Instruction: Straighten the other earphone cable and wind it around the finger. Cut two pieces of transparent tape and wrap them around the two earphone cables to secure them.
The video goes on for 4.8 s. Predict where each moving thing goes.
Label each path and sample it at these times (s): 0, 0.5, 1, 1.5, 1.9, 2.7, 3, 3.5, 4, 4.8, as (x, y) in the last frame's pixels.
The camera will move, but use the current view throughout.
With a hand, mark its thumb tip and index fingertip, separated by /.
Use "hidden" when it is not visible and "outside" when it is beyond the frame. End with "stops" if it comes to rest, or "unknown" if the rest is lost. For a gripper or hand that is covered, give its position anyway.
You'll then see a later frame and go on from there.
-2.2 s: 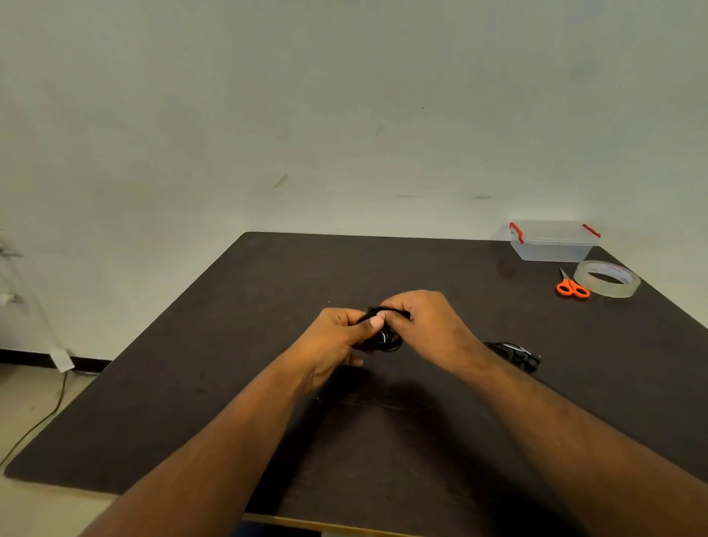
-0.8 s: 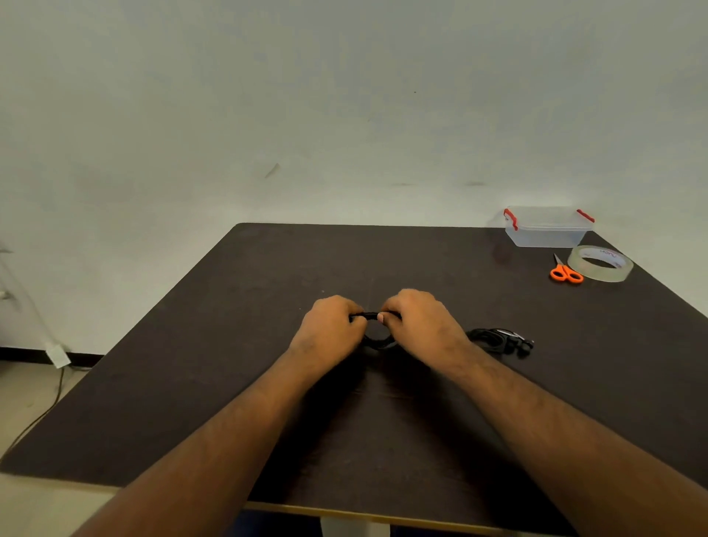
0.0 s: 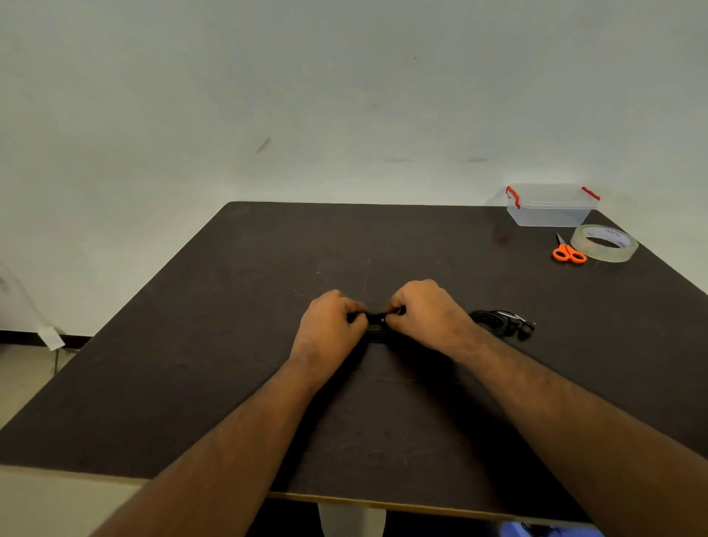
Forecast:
orange-handled scissors: (566, 251) (566, 251) (566, 251) (566, 251) (566, 251) (569, 259) (527, 255) (418, 333) (417, 384) (417, 384)
roll of transparent tape: (604, 242) (604, 242) (604, 242) (604, 242) (604, 242) (604, 242) (595, 245) (463, 252) (410, 271) (402, 255)
left hand: (361, 308)/(366, 302) (369, 307)/(370, 301) (360, 301)/(367, 307) (377, 274)/(384, 282) (493, 266)/(487, 258) (574, 259)/(569, 251) (518, 256)/(514, 259) (415, 354)/(404, 349) (400, 336)/(392, 334) (371, 270)/(368, 269)
right hand: (388, 315)/(387, 317) (385, 305)/(375, 303) (383, 306)/(376, 310) (414, 280)/(406, 283) (536, 253)/(532, 266) (607, 258)/(605, 247) (599, 259)/(595, 254) (469, 279)/(464, 272) (414, 294)/(411, 287) (407, 280)/(403, 269)

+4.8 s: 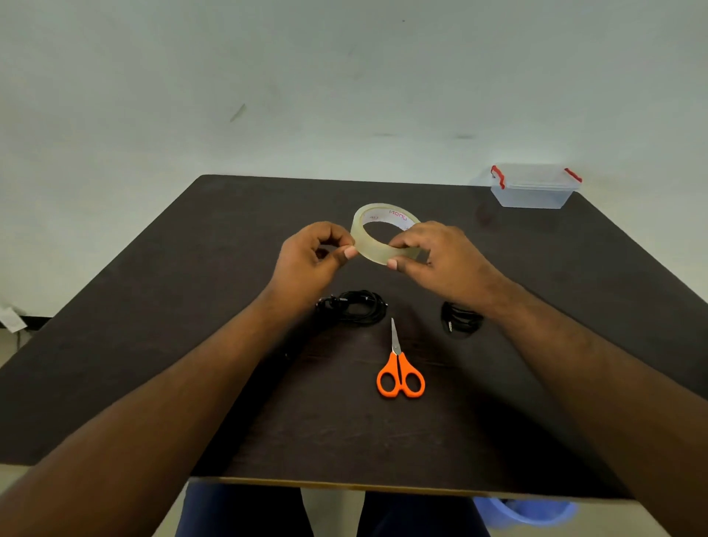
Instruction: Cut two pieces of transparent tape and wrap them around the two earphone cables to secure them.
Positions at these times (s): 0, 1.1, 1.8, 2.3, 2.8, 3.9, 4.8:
orange-handled scissors: (398, 365) (398, 365) (398, 365) (414, 356) (417, 350) hidden hidden
left hand: (353, 248)/(351, 247) (299, 249)/(289, 249) (299, 253)/(286, 229) (297, 254)/(291, 235) (298, 254)/(295, 241) (294, 248)/(290, 229) (295, 248)/(293, 228)
right hand: (391, 259)/(387, 249) (396, 256)/(391, 247) (390, 280)/(403, 282) (392, 350)/(421, 333) (442, 353)/(448, 352) unknown

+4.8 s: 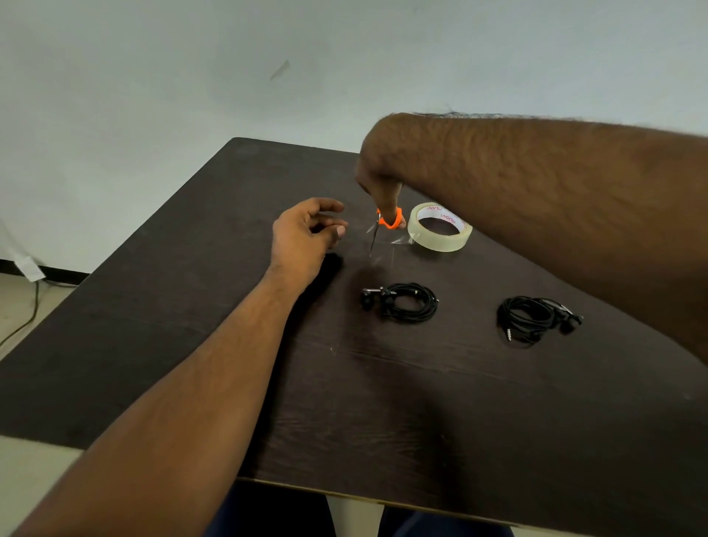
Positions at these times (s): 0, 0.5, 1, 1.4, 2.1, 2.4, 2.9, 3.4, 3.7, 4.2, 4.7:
coiled black earphones: (404, 302) (404, 302) (404, 302) (404, 302) (404, 302) (404, 302) (404, 302) (404, 302) (404, 302) (420, 300) (373, 229)
orange-handled scissors: hidden hidden (398, 217) (406, 254) (409, 262) (402, 266) stops
piece of transparent tape: hidden hidden (333, 224) (337, 229) (338, 229) (347, 223) (370, 227) (414, 216) (437, 209) (434, 241) (438, 247)
left hand: (339, 231)/(340, 208) (340, 231)/(340, 207) (327, 220)/(318, 192) (334, 225)/(328, 198) (337, 225)/(332, 199) (346, 221)/(340, 193) (366, 228)/(351, 182) (377, 235)/(372, 223) (435, 327)/(427, 302) (419, 313)/(414, 303) (373, 231)/(372, 240)

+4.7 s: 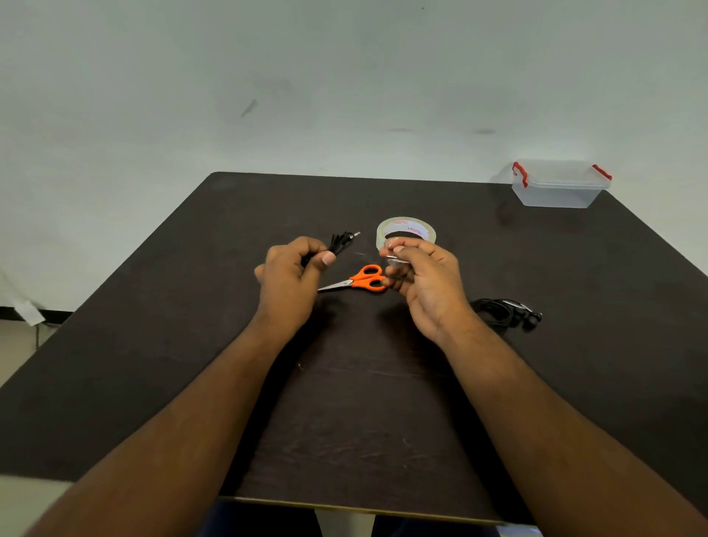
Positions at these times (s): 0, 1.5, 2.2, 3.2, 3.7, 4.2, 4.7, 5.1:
coiled black earphones: (333, 248) (349, 269) (359, 269) (359, 289) (361, 286) (353, 285) (350, 284) (334, 285)
piece of transparent tape: (394, 259) (355, 265) (362, 262) (364, 292) (355, 268) (347, 259) (339, 253) (331, 261)
left hand: (331, 250)/(330, 258) (349, 266)/(340, 244) (338, 272)/(352, 252) (356, 282)/(367, 258) (363, 269)/(370, 272) (353, 267)/(325, 234) (346, 257)/(323, 241) (327, 247)/(314, 236)
right hand: (393, 254)/(385, 248) (353, 264)/(347, 258) (363, 261)/(394, 263) (365, 282)/(362, 264) (362, 274)/(364, 270) (359, 278)/(357, 264) (353, 277)/(349, 259) (342, 286)/(330, 269)

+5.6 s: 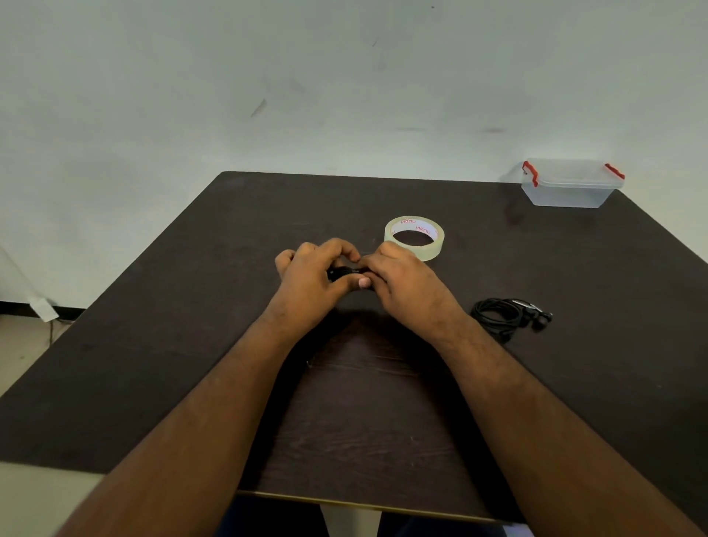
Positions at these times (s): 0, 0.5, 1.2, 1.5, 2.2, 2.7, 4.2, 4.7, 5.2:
coiled black earphones: (347, 273) (359, 277) (362, 282) (357, 282) (357, 290) (361, 292) (360, 284) (362, 283) (362, 278)
piece of transparent tape: (348, 260) (355, 262) (363, 266) (361, 261) (361, 265) (363, 270) (358, 262) (364, 267) (370, 272)
left hand: (372, 275)/(359, 257) (367, 265)/(359, 219) (367, 263)/(366, 278) (359, 259)/(364, 277) (360, 259)/(358, 284) (358, 267)/(372, 267) (351, 257)/(360, 266) (361, 263)/(347, 226) (370, 279)/(365, 264)
right hand: (365, 271)/(359, 267) (367, 268)/(364, 261) (374, 263)/(371, 260) (378, 264)/(372, 255) (369, 264)/(368, 264) (372, 260)/(369, 264) (365, 265)/(376, 249) (370, 268)/(359, 265) (372, 278)/(373, 280)

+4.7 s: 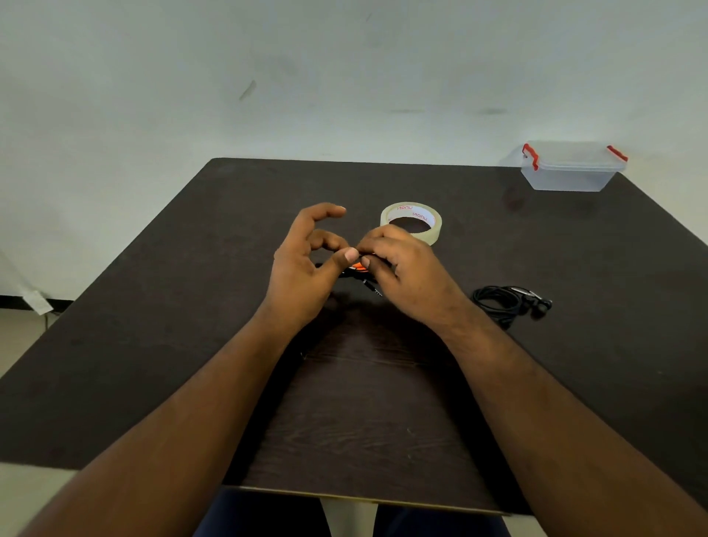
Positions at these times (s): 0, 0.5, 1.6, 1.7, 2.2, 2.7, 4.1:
coiled black earphones: (357, 271) (358, 267) (368, 312) stops
orange-handled scissors: (358, 266) (358, 266) (358, 266) (368, 277) (375, 276) (438, 182) (387, 195)
piece of transparent tape: (360, 255) (366, 260) (378, 325) stops
left hand: (356, 251)/(341, 212) (365, 268)/(360, 252) (359, 235)/(356, 234) (377, 232)/(369, 236) (377, 253)/(369, 230) (383, 252)/(379, 221) (319, 237)/(319, 237)
right hand: (366, 256)/(354, 253) (367, 267)/(368, 268) (377, 264)/(372, 262) (378, 269)/(382, 270) (388, 284)/(386, 272) (447, 207)/(439, 201) (396, 214)/(406, 212)

